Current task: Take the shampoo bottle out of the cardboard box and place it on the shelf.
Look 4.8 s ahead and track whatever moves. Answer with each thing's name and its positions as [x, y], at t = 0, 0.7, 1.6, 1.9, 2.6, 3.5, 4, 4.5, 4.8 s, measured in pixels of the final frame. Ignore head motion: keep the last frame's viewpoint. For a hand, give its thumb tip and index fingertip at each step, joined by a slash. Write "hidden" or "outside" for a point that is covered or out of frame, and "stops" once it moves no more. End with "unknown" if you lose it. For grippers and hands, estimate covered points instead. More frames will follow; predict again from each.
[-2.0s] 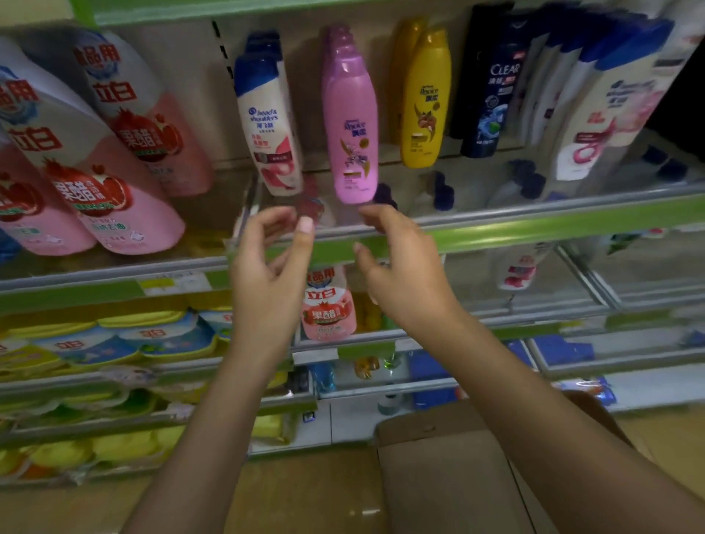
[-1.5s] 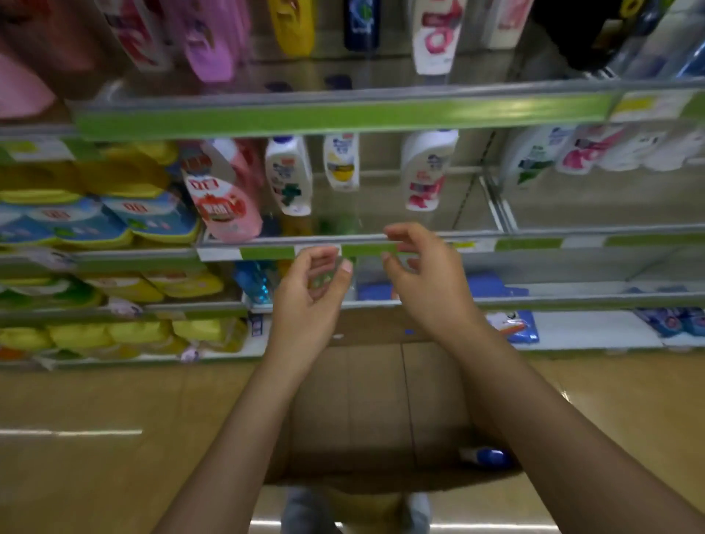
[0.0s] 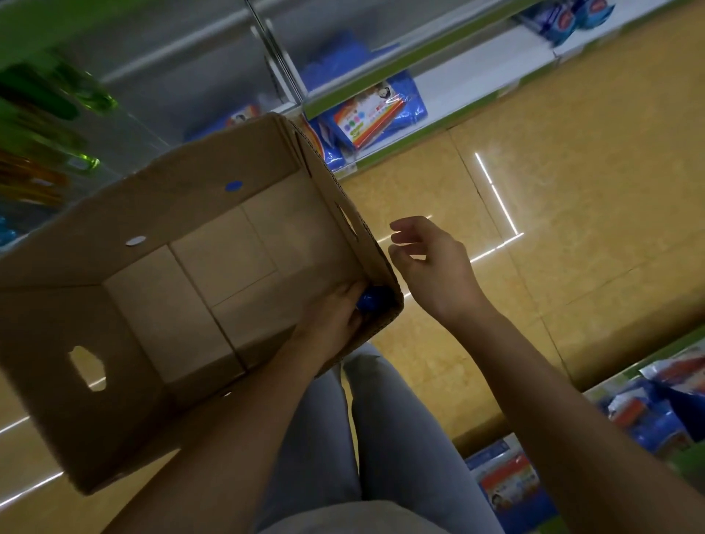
white Head & Shoulders bottle with blue cap: [369, 299] [261, 239] hidden hidden hidden hidden hidden hidden hidden
left hand: [361, 307]/[367, 281] [254, 223]/[250, 200] unknown
right hand: [396, 245]/[390, 222] [341, 244]/[338, 214] unknown

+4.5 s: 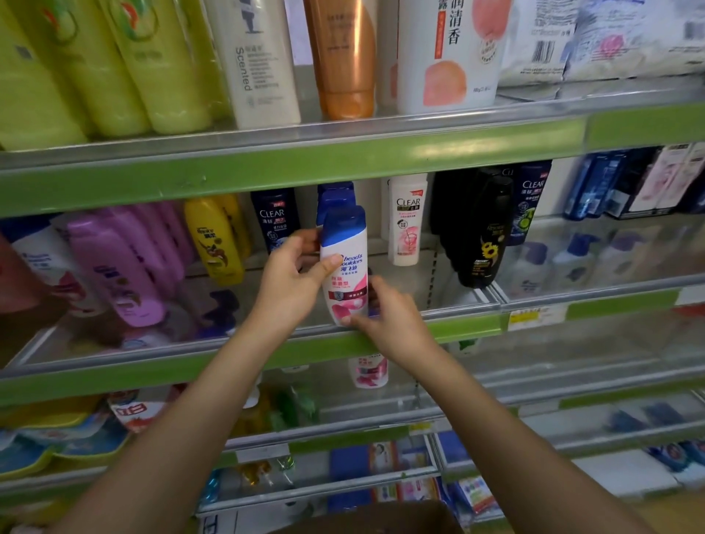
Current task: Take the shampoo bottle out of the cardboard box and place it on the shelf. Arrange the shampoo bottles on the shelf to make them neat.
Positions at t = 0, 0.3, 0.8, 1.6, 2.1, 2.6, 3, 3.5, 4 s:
white Head & Shoulders bottle with blue cap: [55, 266] [55, 266] [55, 266] [55, 266] [55, 266] [55, 268] [65, 270] [18, 299] outside
left hand: [337, 254]/[327, 232] [342, 262]/[331, 237] [215, 305]/[214, 288] outside outside [49, 290]/[29, 274] [53, 281]/[51, 271] [13, 310]/outside outside
right hand: [340, 316]/[353, 287] [343, 320]/[356, 289] [316, 325]/[326, 306] outside outside [21, 234]/[49, 211] [28, 236]/[55, 219] outside/[12, 251] outside

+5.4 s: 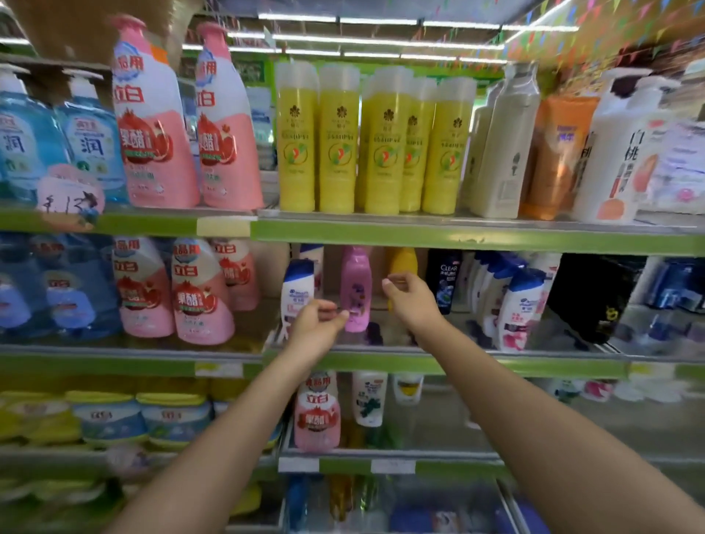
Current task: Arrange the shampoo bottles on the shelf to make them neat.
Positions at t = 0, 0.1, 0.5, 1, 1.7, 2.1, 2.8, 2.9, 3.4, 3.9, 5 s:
pink Rejoice shampoo bottle: [356, 292] [356, 292] [356, 292] [357, 294] [359, 304] stops
yellow Rejoice shampoo bottle: [403, 264] [403, 264] [403, 264] [403, 264] [403, 264] [403, 264] [403, 264] [403, 264] [403, 264] [404, 282] [415, 298]
left hand: [348, 309]/[338, 304] [353, 314]/[342, 308] [358, 308]/[341, 298] [358, 301]/[354, 296] [362, 313]/[357, 309] [362, 319]/[356, 313] [365, 323]/[345, 311] [371, 328]/[355, 318] [414, 311]/[403, 303] [403, 291]/[391, 284] [411, 312]/[406, 310]
right hand: [386, 276]/[389, 274] [387, 280]/[390, 277] [377, 277]/[380, 268] [351, 275]/[358, 270] [360, 284]/[364, 279] [360, 290]/[364, 286] [402, 284]/[404, 284] [410, 285]/[411, 287] [427, 277]/[426, 279] [406, 267]/[412, 264] [416, 284]/[419, 280]

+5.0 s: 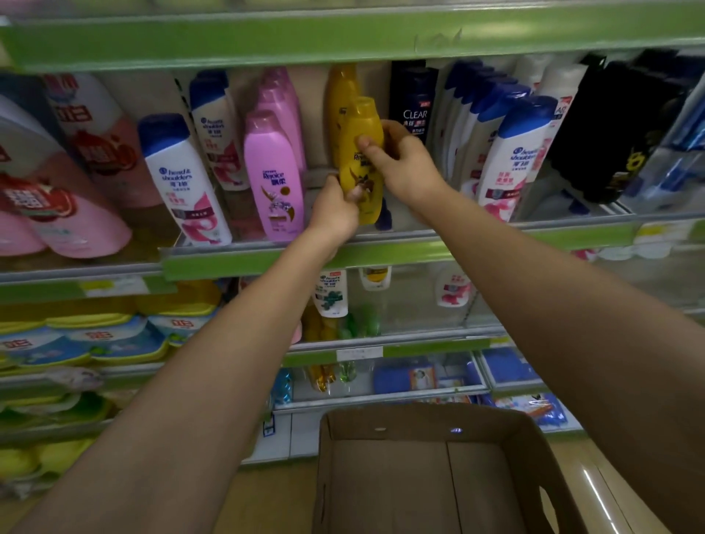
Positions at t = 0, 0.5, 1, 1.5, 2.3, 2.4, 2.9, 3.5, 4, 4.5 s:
yellow Rejoice shampoo bottle: [361, 161] [356, 174] stops
navy Clear bottle with blue emblem: [414, 107] [414, 107] [414, 107] [414, 107] [414, 121] [414, 120] [422, 141] [431, 165] stops
left hand: [356, 182]/[352, 180] [353, 195]/[348, 188] [358, 220]/[338, 202] [419, 200]/[409, 170] [407, 168]/[394, 150] [407, 169]/[395, 149] [414, 190]/[402, 174] [419, 208]/[409, 190] [427, 218]/[409, 201] [581, 214]/[570, 197]
right hand: [357, 136]/[366, 130] [353, 150]/[363, 147] [388, 141]/[393, 132] [439, 132]/[437, 120] [419, 108]/[426, 102] [421, 110]/[426, 104] [430, 128]/[434, 119] [440, 148]/[444, 139] [474, 180]/[463, 183] [600, 210]/[591, 212]

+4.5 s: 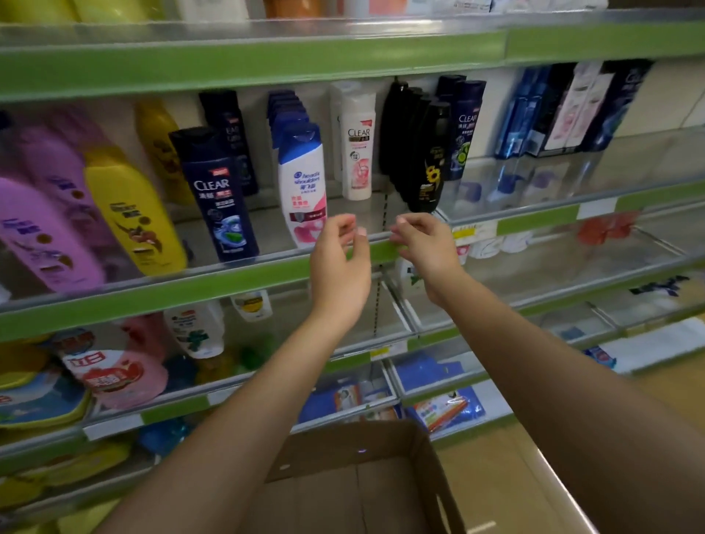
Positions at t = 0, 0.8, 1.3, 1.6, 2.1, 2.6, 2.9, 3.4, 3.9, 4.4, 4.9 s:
white and pink Clear bottle: [357, 145] [357, 145] [361, 143] [372, 150] [385, 168] [384, 172] stops
black bottle with sunflower label: [430, 157] [430, 157] [429, 155] [429, 155] [445, 164] [444, 165] [443, 165] [437, 166] stops
navy Clear bottle with green emblem: [463, 130] [463, 130] [463, 130] [463, 130] [463, 130] [463, 130] [463, 130] [463, 130] [463, 130] [462, 126] [479, 135]
left hand: [361, 227]/[355, 213] [361, 167]/[347, 163] [364, 169]/[349, 160] [373, 175]/[359, 163] [392, 197]/[375, 179] [396, 202]/[377, 182] [401, 205]/[381, 181] [500, 240]/[485, 216] [513, 167]/[496, 148] [456, 153]/[441, 146] [471, 161]/[456, 151]
right hand: [398, 220]/[393, 222] [458, 152]/[442, 156] [438, 149]/[435, 144] [440, 150]/[435, 145] [455, 159]/[451, 153] [457, 160]/[451, 153] [457, 161]/[448, 158] [503, 162]/[496, 160] [504, 123]/[500, 117] [472, 102]/[466, 99] [490, 109]/[486, 106]

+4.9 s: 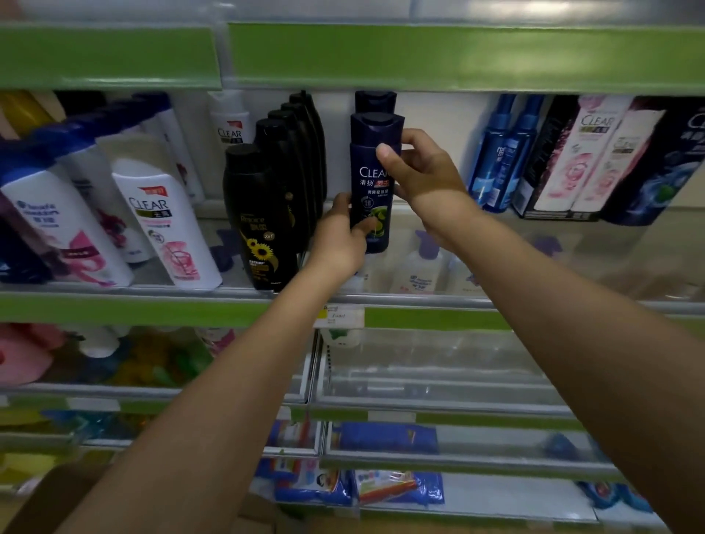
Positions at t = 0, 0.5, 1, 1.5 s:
navy Clear bottle with green emblem: [374, 183] [373, 212] [368, 225] [372, 224]
left hand: [369, 216]/[360, 197] [371, 247]/[363, 221] [368, 260]/[360, 232] [368, 258]/[358, 230]
right hand: [381, 149]/[381, 143] [380, 176]/[382, 171] [379, 187]/[378, 179] [368, 204]/[374, 178]

